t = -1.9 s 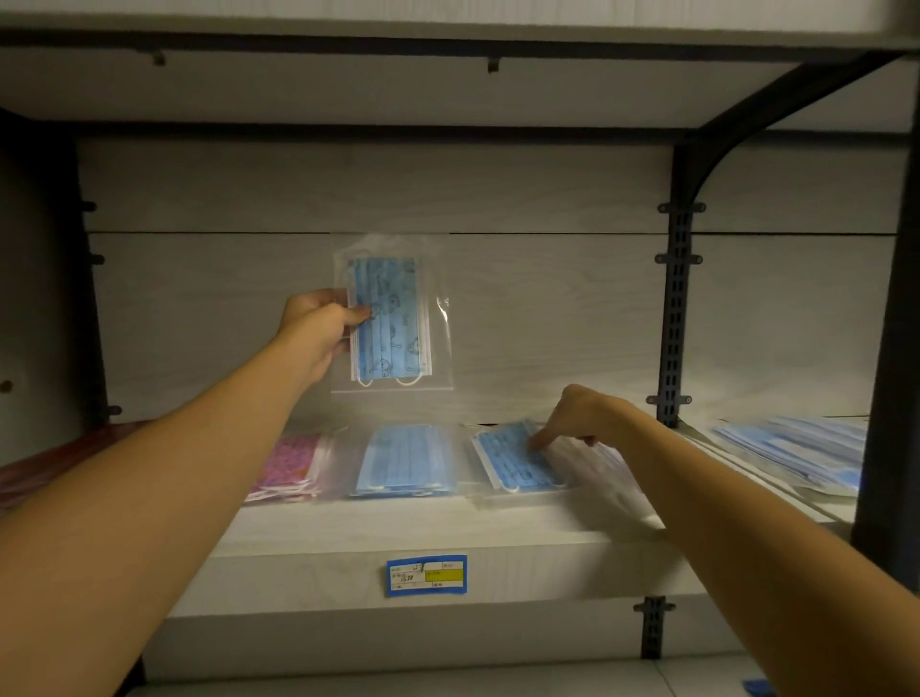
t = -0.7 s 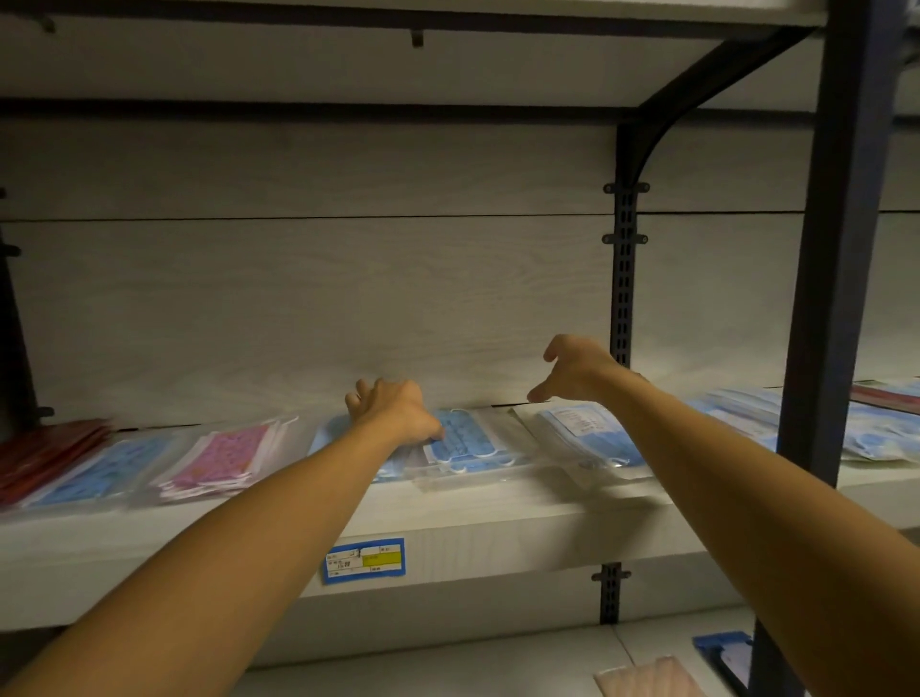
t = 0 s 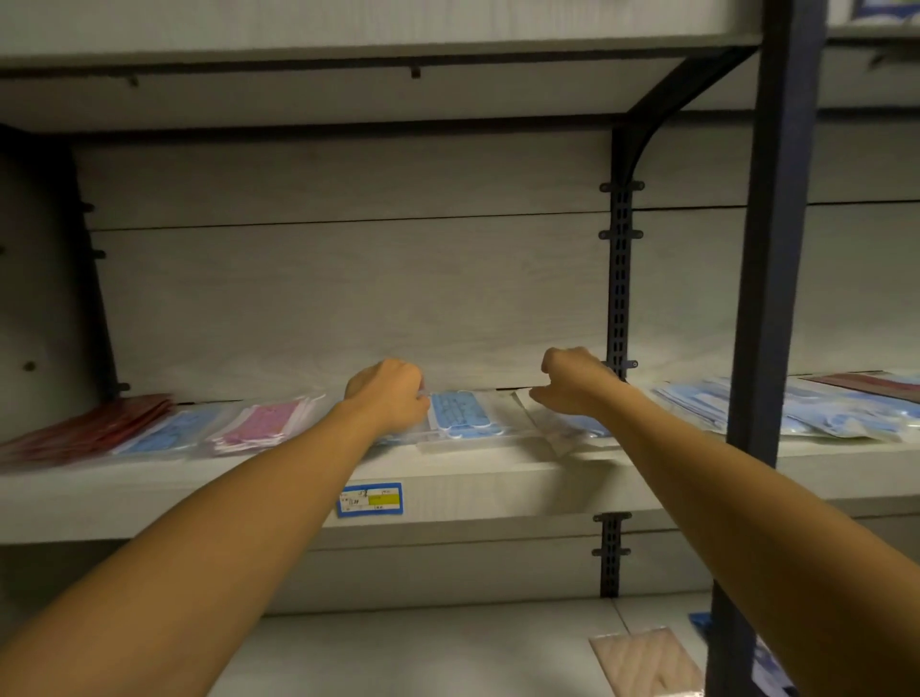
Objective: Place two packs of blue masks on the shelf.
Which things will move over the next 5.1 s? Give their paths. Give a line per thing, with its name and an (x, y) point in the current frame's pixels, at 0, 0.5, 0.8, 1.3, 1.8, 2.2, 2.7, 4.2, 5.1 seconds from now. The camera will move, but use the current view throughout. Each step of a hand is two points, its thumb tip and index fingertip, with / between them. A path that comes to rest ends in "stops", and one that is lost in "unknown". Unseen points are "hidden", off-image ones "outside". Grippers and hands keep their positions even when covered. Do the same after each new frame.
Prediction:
blue cartoon-print mask pack: hidden hidden hidden hidden (770, 389) (770, 389) (770, 389) (702, 382) (708, 382)
left hand: (423, 393)/(416, 391) (431, 441)/(431, 435) (490, 458)/(489, 453) (710, 447)/(702, 448) (868, 427)/(850, 424) (828, 396)/(815, 398) (753, 361)/(738, 373) (679, 366)/(657, 352) (694, 379)/(655, 335)
right hand: (535, 390)/(550, 373) (582, 439)/(587, 417) (679, 485)/(670, 460) (911, 492)/(889, 457) outside outside (892, 378)/(892, 369) (776, 386)/(773, 391) (784, 384)/(771, 360)

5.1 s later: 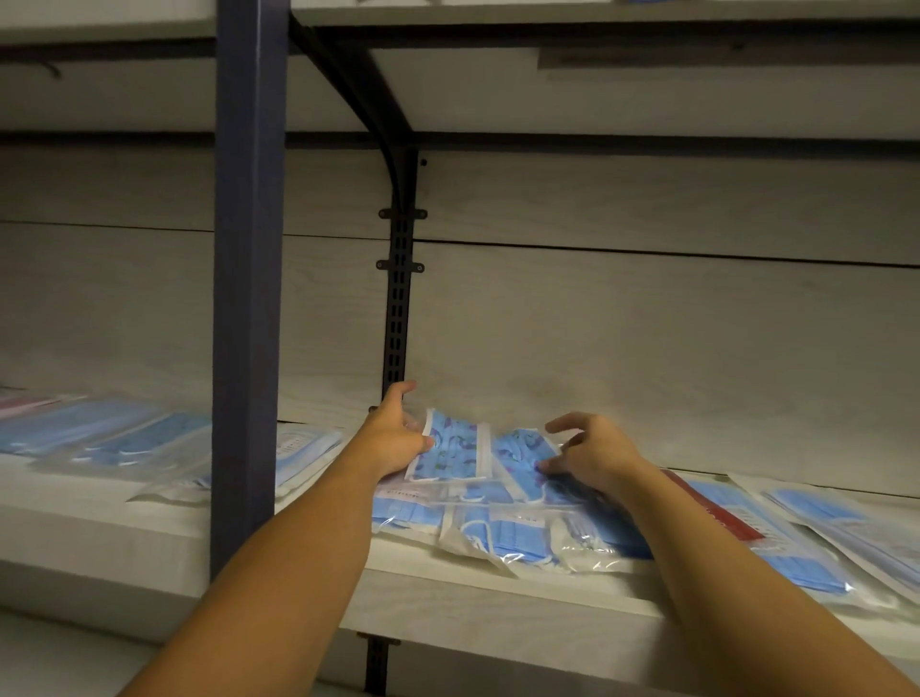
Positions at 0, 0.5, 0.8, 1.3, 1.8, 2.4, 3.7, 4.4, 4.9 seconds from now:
blue cartoon-print mask pack: (451, 448) (453, 415) (456, 404) (345, 382) outside outside outside outside outside
blue cartoon-print mask pack: (526, 463) (549, 440) (562, 403) (471, 364) outside outside outside outside outside
left hand: (431, 441)/(411, 383) (430, 411)/(411, 391) (424, 403)/(421, 380) (301, 366)/(284, 345) outside outside outside outside outside
right hand: (537, 467)/(547, 435) (549, 449)/(559, 442) (548, 400)/(554, 386) (475, 355)/(484, 338) (79, 404)/(126, 383) outside outside outside outside

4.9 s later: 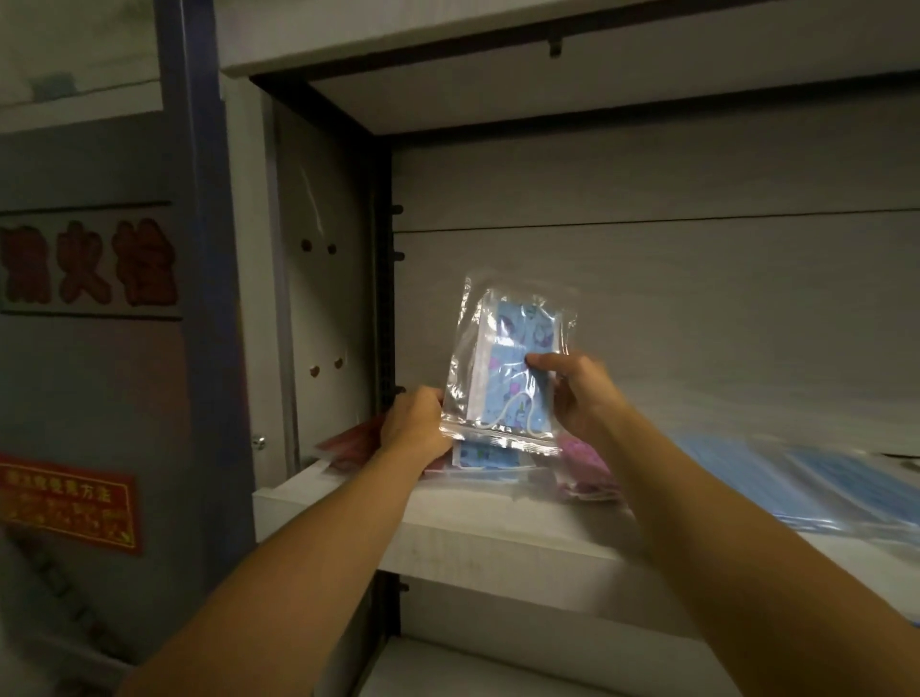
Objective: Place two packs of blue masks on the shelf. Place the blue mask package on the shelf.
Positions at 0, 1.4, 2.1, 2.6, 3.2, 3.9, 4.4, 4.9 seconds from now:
blue cartoon-print mask pack: (513, 366) (493, 444) stops
left hand: (451, 422)/(453, 425) (425, 417)/(435, 405) (429, 410)/(436, 403) (469, 423)/(468, 418) (647, 507)/(631, 490) outside outside outside
right hand: (524, 366)/(523, 362) (507, 445)/(536, 417) (521, 415)/(529, 394) (604, 444)/(603, 415) outside outside unknown

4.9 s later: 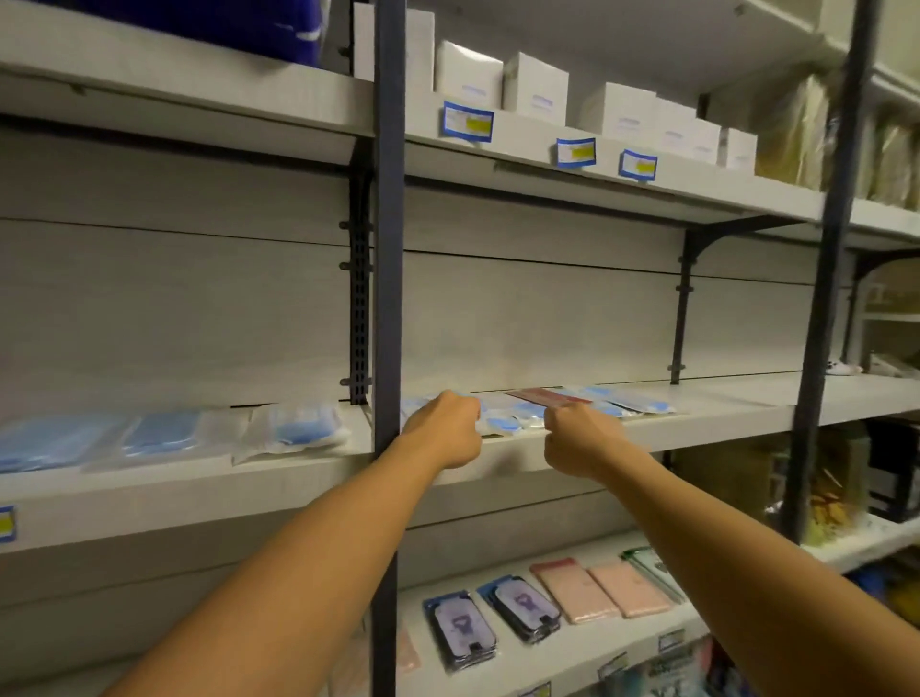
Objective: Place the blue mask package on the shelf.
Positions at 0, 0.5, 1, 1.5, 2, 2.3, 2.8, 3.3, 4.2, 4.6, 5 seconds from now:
blue cartoon-print mask pack: hidden hidden (469, 403) (455, 383) (469, 363) (481, 354) (504, 326) (465, 311) outside outside outside
white-edged blue mask package with label: (630, 400) (630, 400) (630, 400) (630, 400) (644, 394) (644, 387) (649, 329) (556, 302) (216, 370) (53, 355) (80, 305)
left hand: (463, 428)/(471, 422) (448, 391)/(441, 389) (473, 406)/(441, 402) (453, 386)/(429, 380) (464, 370)/(448, 365) (476, 364)/(470, 356) (502, 338)/(499, 329) (457, 326)/(455, 313) outside outside outside
right hand: (561, 436)/(554, 435) (574, 400)/(574, 394) (594, 390)/(596, 388) (614, 395)/(622, 395) (625, 393)/(638, 395) (626, 393)/(634, 395) (637, 329)/(645, 327) (563, 314)/(550, 302) (249, 381)/(260, 361) (74, 357)/(99, 343) (86, 303)/(110, 299)

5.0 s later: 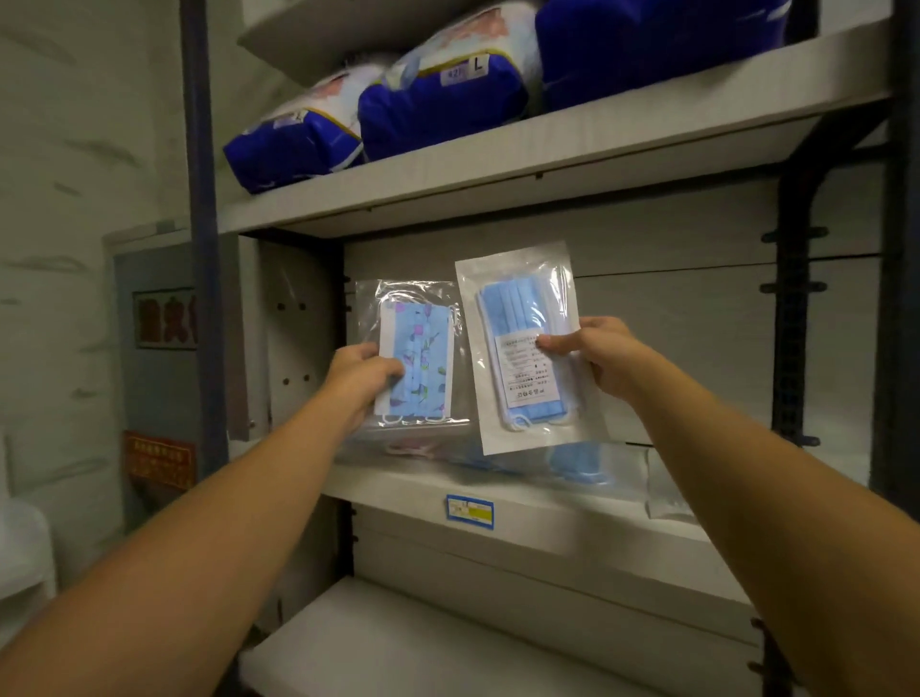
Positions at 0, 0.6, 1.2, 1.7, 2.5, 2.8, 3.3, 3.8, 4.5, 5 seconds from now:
blue cartoon-print mask pack: (415, 359) (478, 360) (470, 360) (473, 367) (375, 367) (320, 375) (347, 390) (394, 426) (386, 425) (386, 425)
white-edged blue mask package with label: (526, 349) (626, 378) (694, 470) (696, 477) (685, 473) stops
left hand: (400, 373)/(405, 358) (464, 373)/(469, 357) (455, 371)/(455, 356) (458, 377)/(459, 362) (358, 378)/(361, 364) (301, 385)/(304, 370) (332, 394)/(330, 387) (377, 421)/(368, 407) (359, 405)/(362, 406) (362, 430)/(373, 426)
right hand: (537, 349)/(548, 344) (643, 362)/(664, 365) (714, 446)/(742, 449) (704, 449)/(730, 454) (545, 405)/(546, 387) (461, 402)/(462, 381) (436, 407)/(439, 388) (456, 394)/(458, 380) (448, 415)/(457, 400) (444, 450)/(468, 444)

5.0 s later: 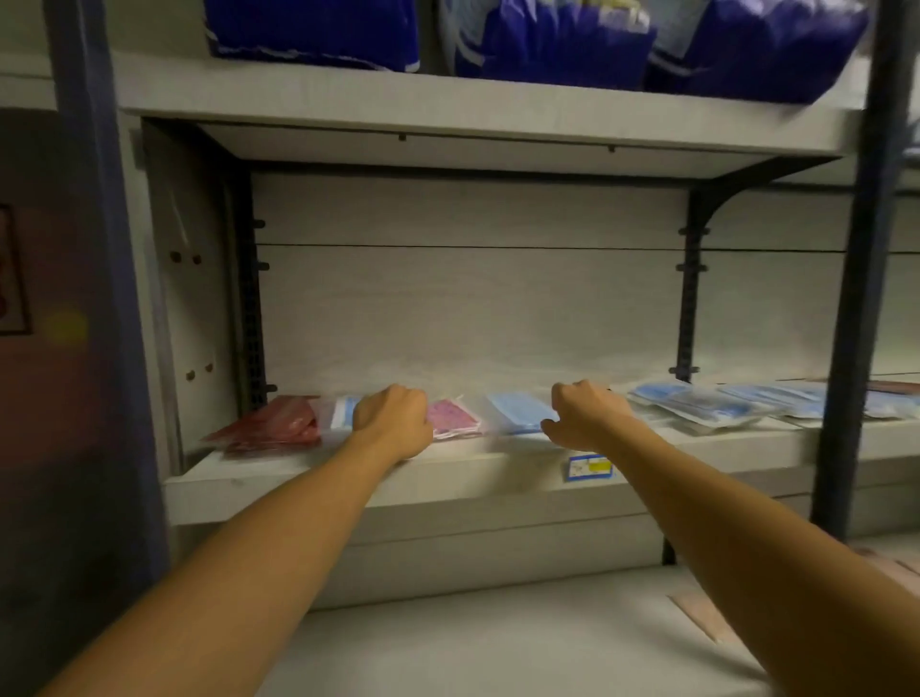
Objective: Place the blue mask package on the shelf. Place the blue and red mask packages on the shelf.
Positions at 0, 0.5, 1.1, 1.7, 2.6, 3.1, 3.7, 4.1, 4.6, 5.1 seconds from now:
blue cartoon-print mask pack: hidden hidden hidden hidden hidden (855, 395) (848, 389) (838, 387) (852, 355) (915, 341)
red mask package: (894, 387) (894, 387) (894, 387) (894, 387) (894, 387) (894, 387) (896, 385) (904, 388) (901, 370) (894, 352)
left hand: (419, 417)/(417, 411) (545, 424)/(539, 419) (731, 425)/(720, 428) (840, 438)/(838, 441) (906, 387)/(892, 385) (847, 387)/(824, 386) (869, 392)/(814, 390) (850, 395)/(805, 391) (848, 366)/(826, 362) (900, 340)/(899, 339)
right hand: (547, 417)/(562, 407) (680, 451)/(684, 437) (897, 472)/(884, 449) outside outside outside (905, 380)/outside (916, 375)/(909, 375) (909, 364)/(904, 367) (903, 351)/(894, 341)

